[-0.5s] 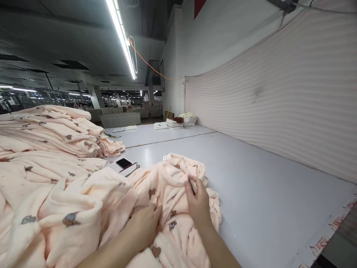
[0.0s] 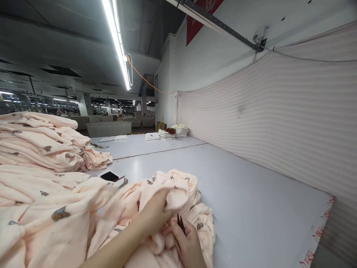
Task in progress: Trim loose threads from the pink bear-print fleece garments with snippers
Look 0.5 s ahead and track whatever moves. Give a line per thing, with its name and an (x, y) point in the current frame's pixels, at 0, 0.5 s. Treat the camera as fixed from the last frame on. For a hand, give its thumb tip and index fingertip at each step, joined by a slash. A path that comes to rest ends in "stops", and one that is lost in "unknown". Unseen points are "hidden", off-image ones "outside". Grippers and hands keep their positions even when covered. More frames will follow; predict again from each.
left hand: (169, 209)/(172, 193) (170, 241)/(173, 232)

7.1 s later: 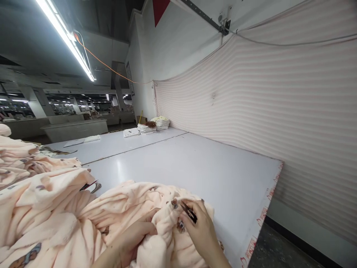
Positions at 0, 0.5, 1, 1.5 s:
dark thread snippers: (190, 214) (178, 230) (190, 224) (179, 242)
pink bear-print fleece garment: (151, 222) (146, 224) (143, 230) (143, 230)
left hand: (157, 235)/(168, 216) (161, 240)/(169, 223) (160, 248)/(171, 232) (164, 243)/(170, 234)
right hand: (185, 213)/(184, 208) (178, 232)/(175, 221) (186, 226)/(184, 210) (178, 246)/(174, 233)

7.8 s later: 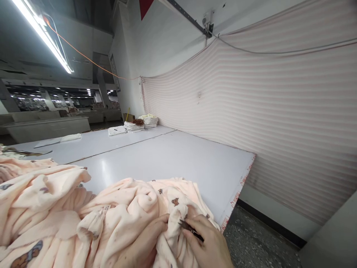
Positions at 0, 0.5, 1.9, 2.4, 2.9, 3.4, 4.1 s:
dark thread snippers: (191, 229) (192, 229) (195, 255) (184, 255) (206, 225) (205, 216) (192, 220)
pink bear-print fleece garment: (145, 222) (145, 222) (147, 224) (149, 230) (147, 225) (145, 218) (145, 220)
right hand: (189, 230)/(183, 224) (188, 228)/(185, 224) (185, 244)/(183, 249) (181, 259)/(180, 242) (200, 221)/(200, 215) (196, 221)/(193, 208) (188, 218)/(184, 213)

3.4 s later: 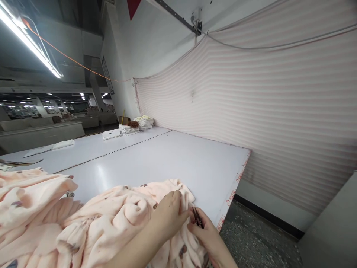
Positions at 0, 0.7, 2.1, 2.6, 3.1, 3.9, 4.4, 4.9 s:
dark thread snippers: (197, 218) (183, 223) (168, 225) (185, 218) (191, 227) (201, 241) (201, 220) (193, 222)
pink bear-print fleece garment: (134, 225) (133, 228) (137, 222) (136, 220) (138, 232) (131, 235) (133, 223) (136, 225)
left hand: (184, 212)/(182, 210) (167, 226)/(173, 216) (149, 230)/(150, 222) unknown
right hand: (188, 224)/(186, 210) (179, 222)/(176, 217) (167, 231)/(161, 222) (182, 219)/(177, 212) unknown

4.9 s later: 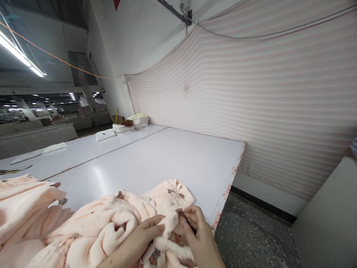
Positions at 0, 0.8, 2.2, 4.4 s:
dark thread snippers: (189, 222) (182, 237) (201, 223) (192, 248)
left hand: (172, 227)/(173, 227) (173, 234)/(168, 236) (170, 236)/(167, 240) (172, 226)/(168, 219)
right hand: (186, 220)/(185, 213) (179, 237)/(177, 227) (193, 217)/(187, 228) (187, 246)/(184, 239)

